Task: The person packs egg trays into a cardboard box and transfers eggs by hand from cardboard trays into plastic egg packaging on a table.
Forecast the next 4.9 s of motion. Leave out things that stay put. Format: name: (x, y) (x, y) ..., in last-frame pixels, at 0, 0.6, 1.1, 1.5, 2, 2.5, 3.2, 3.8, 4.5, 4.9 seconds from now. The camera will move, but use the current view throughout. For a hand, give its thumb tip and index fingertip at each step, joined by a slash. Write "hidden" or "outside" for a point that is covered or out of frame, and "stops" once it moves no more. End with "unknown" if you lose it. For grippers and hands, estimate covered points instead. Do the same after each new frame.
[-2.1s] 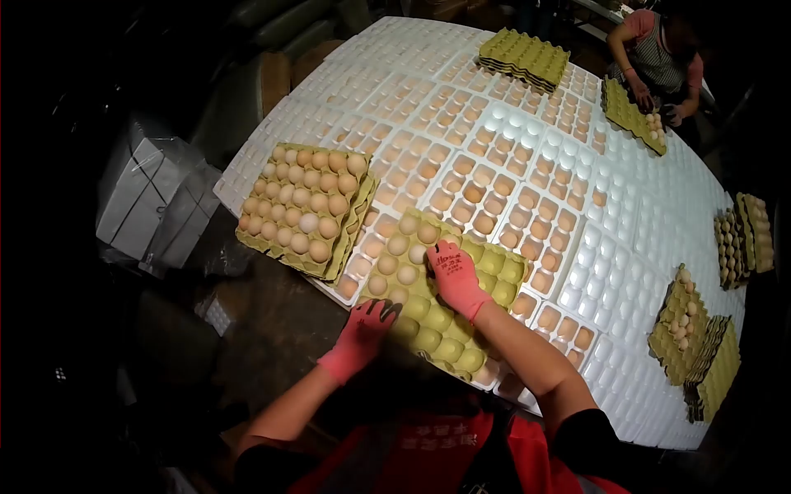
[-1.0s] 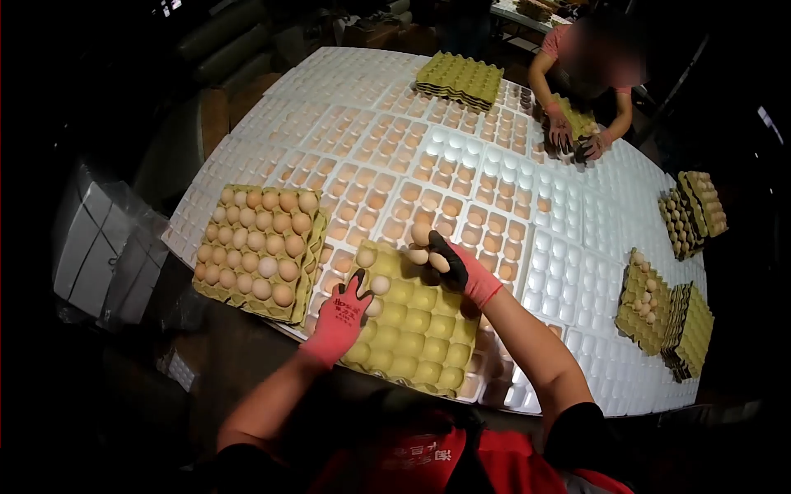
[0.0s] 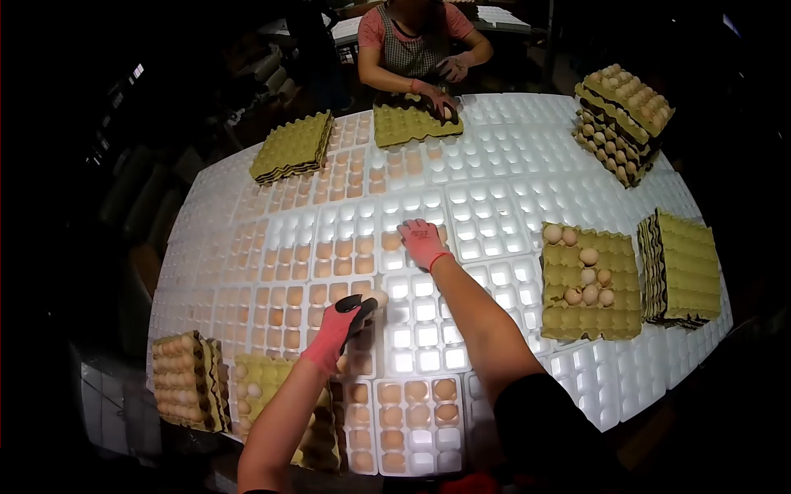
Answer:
handful of eggs: (372, 301) (417, 260) hidden hidden hidden hidden hidden hidden hidden hidden
handful of eggs: hidden hidden (232, 388) (230, 388) (216, 367) (257, 357) (401, 303) (405, 302) hidden hidden
handful of eggs: hidden hidden (231, 427) (228, 429) (221, 420) (217, 415) (271, 412) (407, 337) hidden hidden
left hand: (368, 303)/(370, 306) (429, 269)/(425, 247) (327, 422)/(318, 404) (242, 451)/(242, 441) (236, 435)/(236, 424) (226, 426)/(226, 409) (270, 402)/(284, 398) (419, 355)/(418, 328) (185, 440)/(172, 432) (151, 382)/(157, 383)
right hand: (404, 235)/(403, 223) (486, 315)/(481, 298) (359, 381)/(346, 364) (237, 402)/(232, 385) (221, 376)/(211, 357) (258, 351)/(267, 354) (404, 308)/(406, 288) (471, 367)/(467, 349) (263, 424)/(255, 410) (188, 392)/(201, 382)

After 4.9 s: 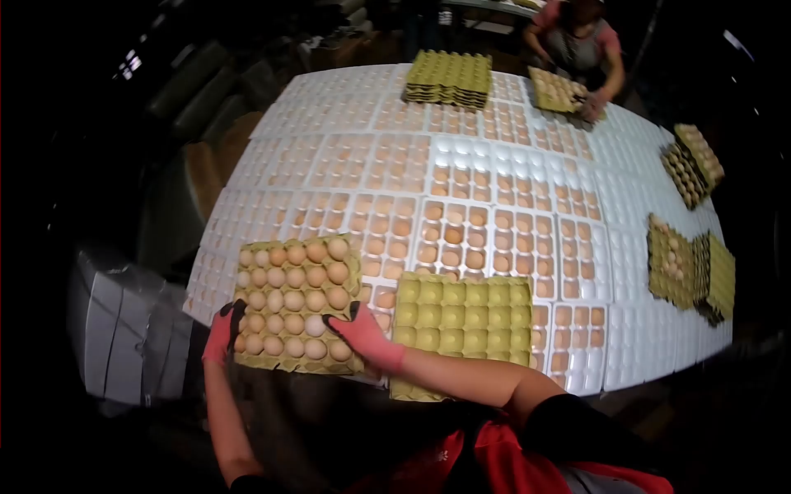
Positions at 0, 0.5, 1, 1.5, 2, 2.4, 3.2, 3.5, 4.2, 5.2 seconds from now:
green cardboard egg tray: (297, 303) (409, 320) (448, 332) (500, 316) stops
handful of eggs: hidden hidden hidden (549, 366) (553, 344) (593, 361) hidden hidden hidden hidden
handful of eggs: hidden hidden hidden hidden (522, 349) (542, 344) (556, 377) hidden hidden hidden
handful of eggs: hidden hidden hidden hidden hidden hidden (577, 325) (584, 301) (606, 292) hidden
handful of eggs: hidden hidden hidden hidden hidden hidden hidden (533, 305) (573, 293) hidden
left hand: (234, 304)/(239, 307) (340, 345)/(325, 333) (380, 341)/(375, 331) (471, 339)/(459, 317) (531, 358)/(531, 345) (539, 354)/(544, 336) (562, 385)/(567, 367) (538, 330)/(544, 312) (587, 295)/(581, 287) (522, 378)/(528, 357)
right hand: (330, 318)/(344, 304) (478, 350)/(495, 326) (519, 353)/(528, 342) (566, 363)/(571, 341) (549, 361)/(556, 334) (589, 367)/(597, 346) (577, 348)/(582, 327) (574, 319)/(577, 295) (604, 293)/(610, 277) (562, 287)/(558, 264)

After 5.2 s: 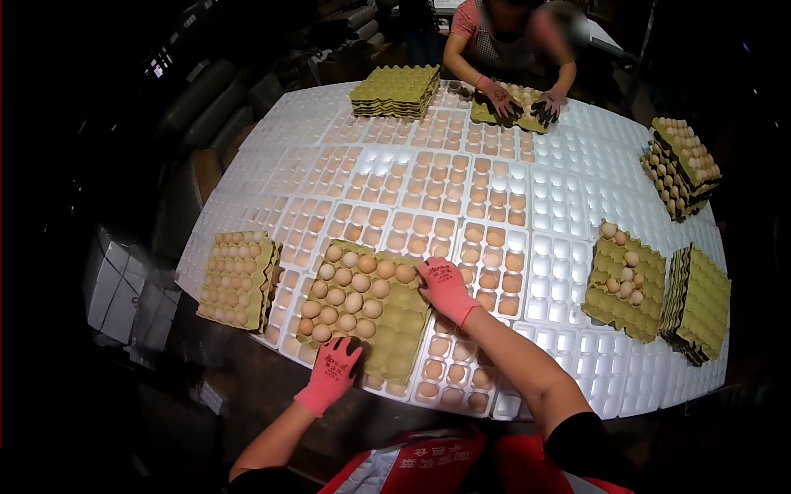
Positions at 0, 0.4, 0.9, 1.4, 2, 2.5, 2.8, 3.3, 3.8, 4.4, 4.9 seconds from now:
handful of eggs: (413, 273) (394, 269) (379, 249) (548, 215) (556, 209) hidden hidden hidden hidden hidden hidden
handful of eggs: (345, 341) (326, 337) (330, 319) (379, 290) (540, 221) (565, 198) (570, 214) hidden hidden hidden hidden
handful of eggs: hidden hidden hidden hidden hidden hidden hidden (370, 280) (361, 259) (354, 258) (569, 262)
handful of eggs: hidden hidden hidden hidden hidden hidden hidden (325, 335) (312, 333) (333, 294) (353, 288)
left hand: (356, 365)/(361, 346) (338, 345)/(338, 331) (339, 319)/(348, 302) (370, 311)/(371, 293) (546, 247)/(548, 229) (571, 213)/(570, 199) (569, 254)/(569, 240) (335, 358)/(340, 338) (316, 328)/(322, 317) (335, 320)/(339, 291) (355, 300)/(356, 288)
right hand: (421, 287)/(419, 264) (403, 283)/(408, 262) (387, 265)/(383, 256) (535, 223)/(543, 210) (571, 280)/(575, 264) (558, 316)/(562, 297) (553, 315)/(556, 298) (381, 311)/(374, 289) (360, 267)/(371, 254) (366, 263)/(365, 256) (564, 263)/(567, 249)

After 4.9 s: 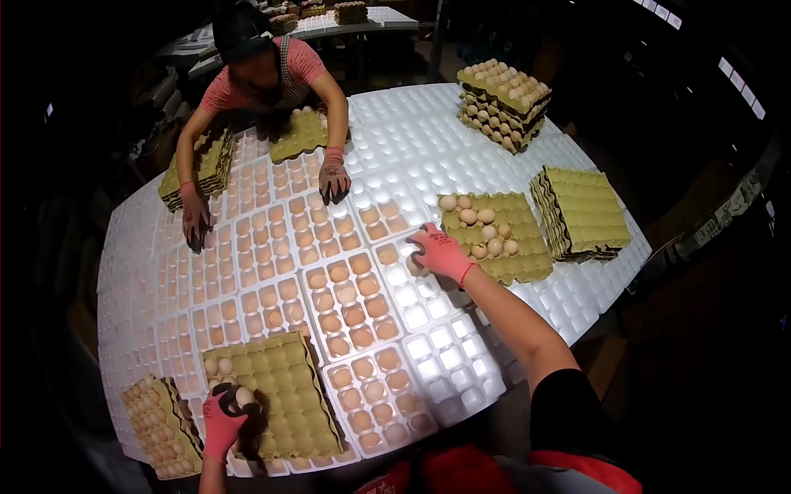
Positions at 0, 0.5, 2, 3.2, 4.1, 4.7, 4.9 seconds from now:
green cardboard tray with a few eggs: (494, 236) (494, 236) (494, 236) (494, 236) (492, 240) (488, 231) (421, 243)
handful of eggs: (240, 396) (394, 276) hidden hidden hidden hidden hidden
handful of eggs: hidden hidden (214, 395) (429, 244) hidden hidden hidden
handful of eggs: hidden hidden (220, 434) (299, 400) (434, 287) hidden hidden
left hand: (248, 406)/(242, 394) (398, 288)/(385, 272) (238, 448)/(226, 434) (301, 412)/(303, 405) (442, 287)/(431, 273) (442, 246)/(433, 239) (372, 274)/(361, 258)
right hand: (415, 262)/(412, 246) (432, 244)/(429, 233) (227, 408)/(214, 393) (435, 271)/(430, 254) (534, 242)/(539, 224) (540, 216)/(533, 215) (484, 223)/(478, 217)

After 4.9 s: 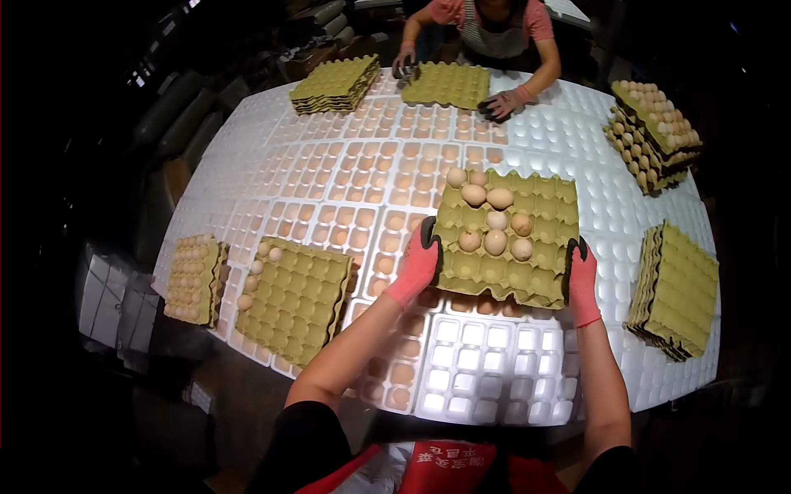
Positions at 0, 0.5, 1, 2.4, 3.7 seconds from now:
green cardboard egg tray: (292, 300) (292, 300) (292, 300) (292, 300) (262, 309)
green cardboard tray with a few eggs: (506, 235) (406, 212) stops
handful of eggs: (268, 252) (268, 252) (268, 232) (467, 330) hidden
handful of eggs: (248, 293) (220, 282) (205, 294) (373, 375) hidden
left hand: (437, 238)/(436, 218) (242, 294)/(241, 281) (219, 302)/(220, 291) (377, 368)/(386, 365) (213, 335)/(207, 323)
right hand: (574, 246)/(573, 237) (444, 205)/(454, 196) (257, 247)/(262, 233) (460, 346)/(476, 325) (333, 341)/(339, 323)

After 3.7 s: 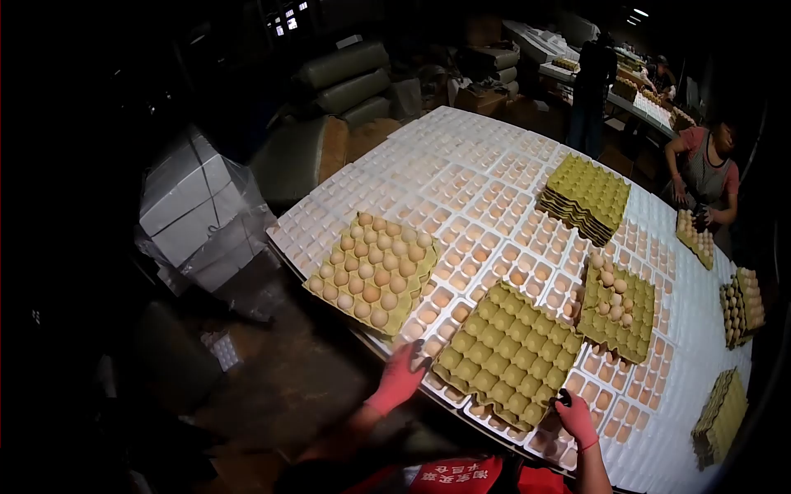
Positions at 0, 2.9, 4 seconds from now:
green cardboard egg tray: (507, 354) (729, 418) (729, 418)
handful of eggs: hidden (605, 452) (653, 427)
handful of eggs: hidden (564, 428) (599, 455)
left hand: (421, 360)/(412, 342) (564, 431)/(567, 422) (588, 479)/(605, 460)
right hand: (559, 402)/(567, 387) (598, 453)/(600, 445) (650, 436)/(656, 420)

